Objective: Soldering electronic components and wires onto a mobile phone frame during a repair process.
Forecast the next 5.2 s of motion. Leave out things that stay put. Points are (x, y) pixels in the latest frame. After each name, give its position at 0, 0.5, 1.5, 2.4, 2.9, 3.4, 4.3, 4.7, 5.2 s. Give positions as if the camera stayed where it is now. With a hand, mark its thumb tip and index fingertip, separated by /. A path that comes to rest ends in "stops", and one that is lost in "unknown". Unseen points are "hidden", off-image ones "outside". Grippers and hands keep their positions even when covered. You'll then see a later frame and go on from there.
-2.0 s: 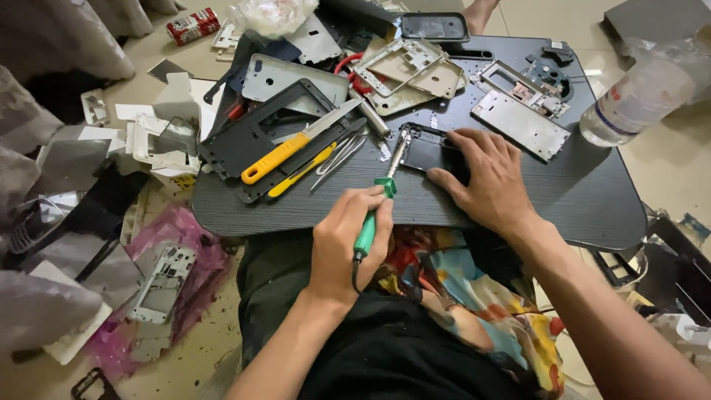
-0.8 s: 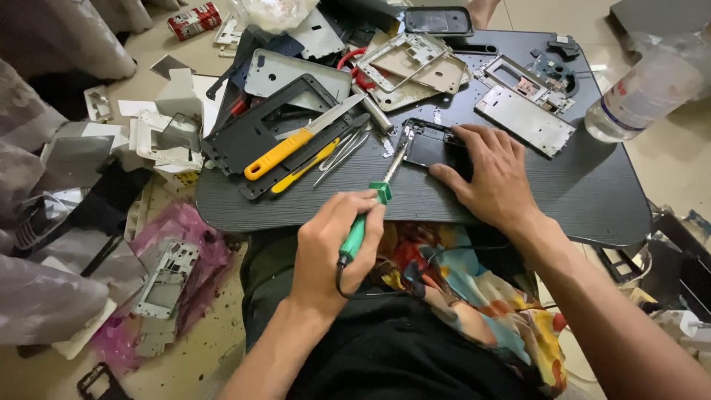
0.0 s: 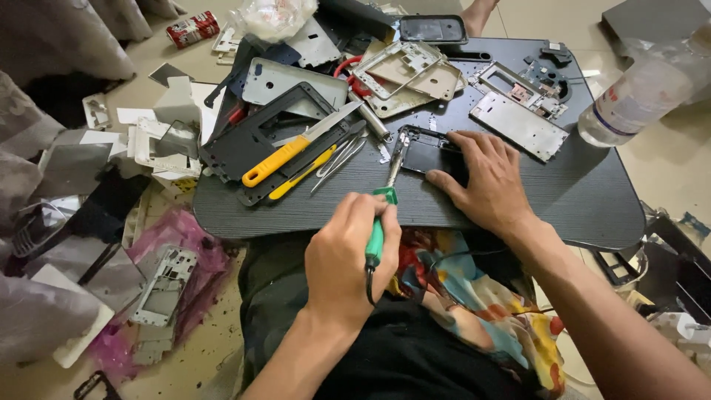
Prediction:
left hand: (391, 207)/(387, 213) (396, 206)/(391, 214) (386, 208)/(385, 214) (396, 195)/(392, 203) (394, 203)/(389, 211) (394, 204)/(389, 214) (371, 201)/(371, 211) (391, 209)/(390, 216) (378, 207)/(376, 213)

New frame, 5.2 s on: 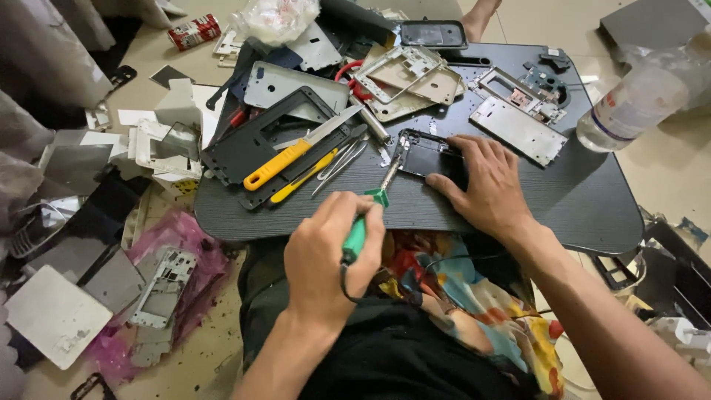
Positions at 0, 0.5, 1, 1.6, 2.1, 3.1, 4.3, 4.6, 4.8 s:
green-handled soldering iron: (375, 200) (375, 201) (368, 195) (377, 200) (388, 198) stops
left hand: (377, 210)/(375, 216) (379, 211)/(380, 216) (360, 201)/(362, 208) (383, 214)/(378, 212) (393, 216)/(389, 215) stops

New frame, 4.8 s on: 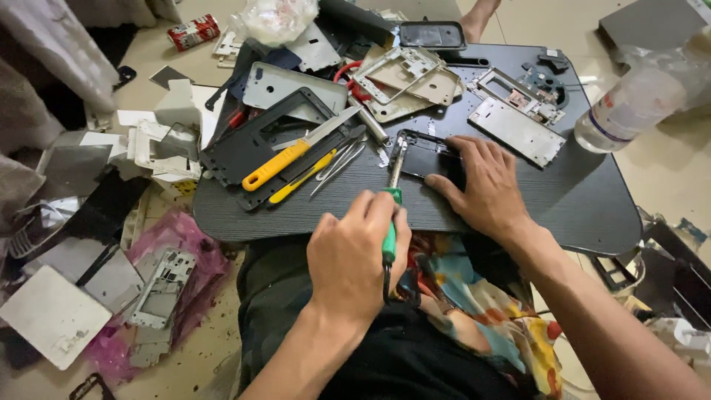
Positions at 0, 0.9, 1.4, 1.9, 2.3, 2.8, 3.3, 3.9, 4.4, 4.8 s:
green-handled soldering iron: (392, 199) (392, 191) (392, 192) (392, 191) (393, 197) (392, 199) (391, 202) (390, 189) (389, 192) (372, 202)
left hand: (399, 215)/(395, 219) (398, 204)/(392, 209) (398, 202)/(394, 207) (397, 203)/(391, 207) (398, 210)/(393, 214) (397, 211)/(393, 215) (396, 212)/(392, 218) (396, 199)/(390, 206) (395, 204)/(389, 209) (378, 216)/(375, 215)

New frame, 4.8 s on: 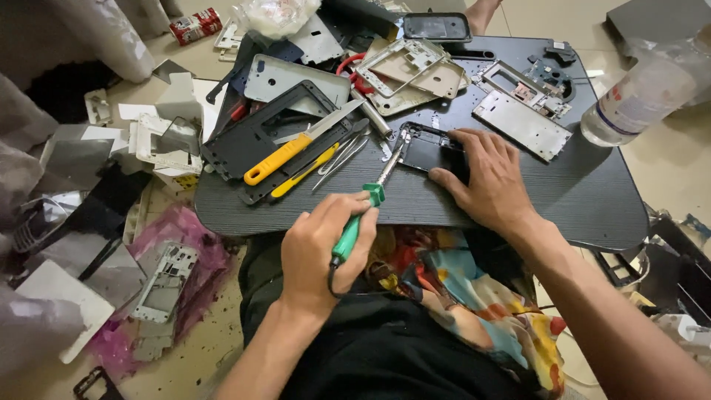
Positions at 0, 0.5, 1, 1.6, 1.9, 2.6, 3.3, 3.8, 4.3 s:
green-handled soldering iron: (372, 197) (376, 190) (379, 189) (381, 185) (378, 189) (372, 190) (373, 187) (374, 186) (378, 182)
left hand: (379, 211)/(376, 210) (379, 201)/(379, 205) (381, 202)/(380, 206) (385, 198)/(381, 204) (380, 202)/(378, 208) (375, 201)/(374, 206) (376, 200)/(374, 204) (378, 198)/(374, 203) (381, 194)/(376, 199)

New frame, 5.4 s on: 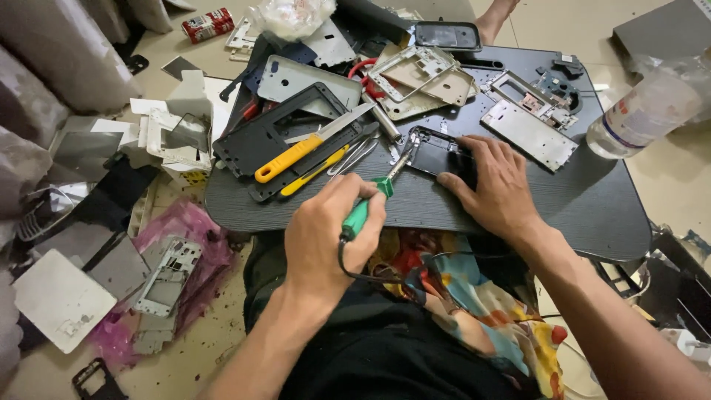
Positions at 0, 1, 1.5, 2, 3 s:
green-handled soldering iron: (381, 189) (381, 183) (384, 183) (382, 190) (419, 191)
left hand: (378, 198)/(377, 204) (378, 192)/(375, 197) (381, 193)/(380, 200) (384, 203)/(381, 206) (449, 229)/(429, 214)
right hand: (438, 175)/(456, 140) (440, 175)/(457, 138) (439, 174)/(457, 140) (438, 175)/(456, 140) (464, 150)/(467, 127)

